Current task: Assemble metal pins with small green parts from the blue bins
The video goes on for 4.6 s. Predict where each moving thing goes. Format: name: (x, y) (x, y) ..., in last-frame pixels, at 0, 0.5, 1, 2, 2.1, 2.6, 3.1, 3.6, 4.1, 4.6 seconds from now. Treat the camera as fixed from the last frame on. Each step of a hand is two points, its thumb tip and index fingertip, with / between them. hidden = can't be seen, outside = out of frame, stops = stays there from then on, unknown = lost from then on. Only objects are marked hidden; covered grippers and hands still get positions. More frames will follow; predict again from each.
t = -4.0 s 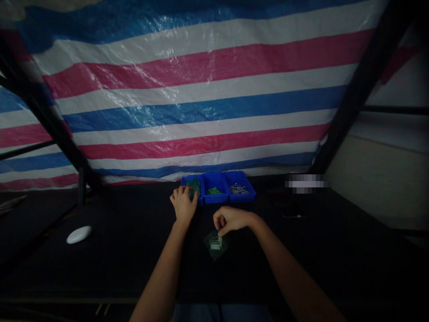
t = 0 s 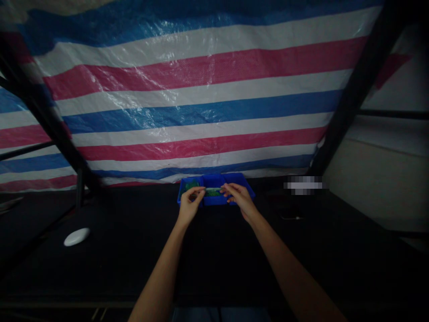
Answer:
small clear plastic bag of green parts: (213, 191) (214, 188) (213, 190) (195, 183) (196, 184) (191, 189) stops
left hand: (204, 193)/(206, 189) (206, 194)/(206, 190) (208, 195)/(203, 188) (196, 182)/(194, 184) (198, 183)/(194, 185) (177, 185)/(174, 183) (176, 193)/(173, 190) (180, 193)/(176, 189) stops
right hand: (225, 186)/(222, 188) (223, 190)/(224, 187) (223, 189)/(224, 185) (213, 201)/(209, 197) (213, 201)/(209, 198) (231, 185)/(229, 183) (235, 184)/(235, 184) (234, 184)/(234, 184) (246, 179)/(246, 180) (246, 179)/(246, 180)

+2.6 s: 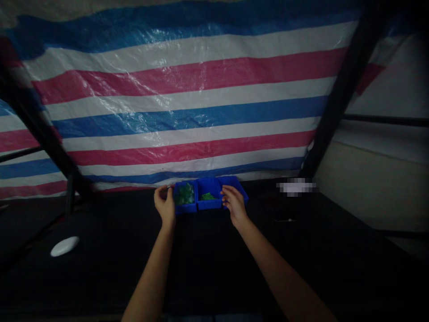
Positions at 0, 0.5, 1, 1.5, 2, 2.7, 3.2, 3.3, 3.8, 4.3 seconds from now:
left hand: (171, 190)/(168, 187) (171, 197)/(168, 195) (175, 197)/(171, 194) (174, 198)/(171, 193) (174, 198)/(171, 194) (175, 197)/(171, 194) (177, 197)/(172, 194) (178, 198)/(172, 195) (177, 200)/(175, 194) (173, 198)/(171, 193)
right hand: (225, 189)/(223, 187) (229, 188)/(229, 188) (227, 187)/(228, 188) (239, 183)/(239, 184) (240, 183)/(240, 184) (239, 183)/(240, 184) (237, 184)/(236, 183) (233, 185)/(232, 185) (225, 205)/(223, 198) (227, 203)/(226, 197)

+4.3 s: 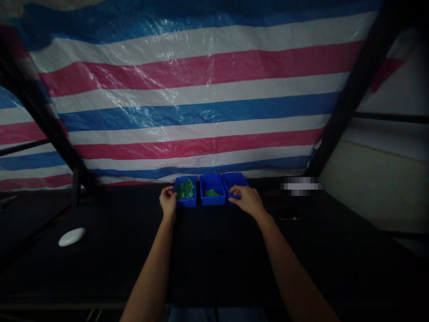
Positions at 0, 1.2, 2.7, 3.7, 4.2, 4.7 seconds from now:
pile of small green parts: (212, 193) (208, 193) (209, 206) (208, 210) stops
left hand: (177, 193)/(174, 188) (200, 194)/(199, 193) (206, 203)/(204, 201) (205, 205)/(204, 202) (205, 204)/(208, 200) (205, 204)/(205, 204)
right hand: (230, 200)/(230, 194) (216, 206)/(211, 205) (203, 211)/(208, 202) (204, 211)/(208, 202) (203, 213)/(207, 198) (201, 215)/(204, 200)

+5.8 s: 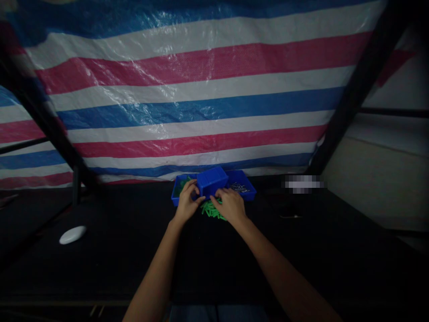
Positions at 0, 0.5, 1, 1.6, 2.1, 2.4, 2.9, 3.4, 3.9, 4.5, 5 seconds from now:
thin metal pin: hidden hidden hidden hidden hidden hidden hidden hidden hidden (230, 198) (220, 192)
left hand: (205, 198)/(199, 196) (204, 192)/(199, 187) (202, 184)/(198, 174) (201, 184)/(201, 181) (207, 186)/(205, 182) (211, 207)/(210, 200) (208, 203)/(208, 200) (207, 203)/(208, 199) (210, 205)/(210, 200) (199, 210)/(199, 207) (198, 210)/(198, 207)
right hand: (213, 197)/(217, 198) (225, 193)/(223, 191) (221, 197)/(223, 195) (232, 191)/(226, 187) (227, 197)/(228, 195) (227, 199)/(228, 197) (225, 202)/(226, 201) (231, 207)/(231, 207) (235, 209)/(234, 206) (234, 201)/(231, 200) (224, 195)/(220, 193)

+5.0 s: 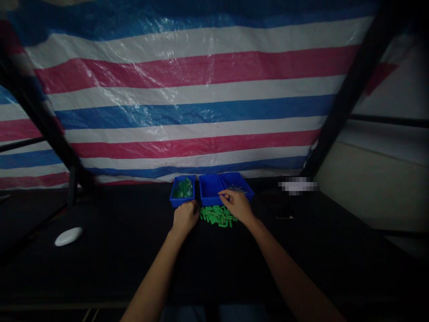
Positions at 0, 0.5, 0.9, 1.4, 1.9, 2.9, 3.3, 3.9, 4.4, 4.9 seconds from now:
small green plastic part: hidden (202, 204) (211, 199) stops
left hand: (196, 211)/(196, 209) (202, 206)/(202, 204) (216, 201)/(213, 199) (214, 201)/(213, 199) (214, 200)/(215, 199) (214, 201)/(214, 200) (215, 202)/(213, 201) (215, 201)/(216, 202) (215, 202)/(214, 201) (213, 199)/(213, 199)
right hand: (222, 197)/(218, 195) (219, 200)/(216, 198) (215, 201)/(213, 198) stops

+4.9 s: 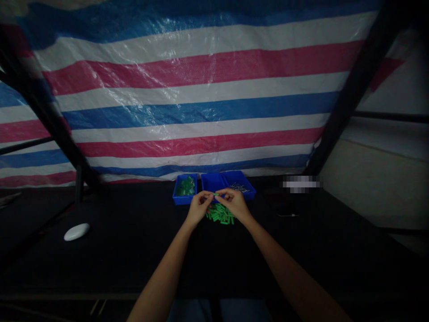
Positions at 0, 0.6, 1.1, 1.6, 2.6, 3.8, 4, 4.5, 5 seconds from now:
right hand: (217, 197)/(216, 194) (220, 195)/(218, 194) (223, 193)/(223, 192) (225, 191)/(224, 191) (223, 194)/(219, 193) (217, 200)/(216, 199) stops

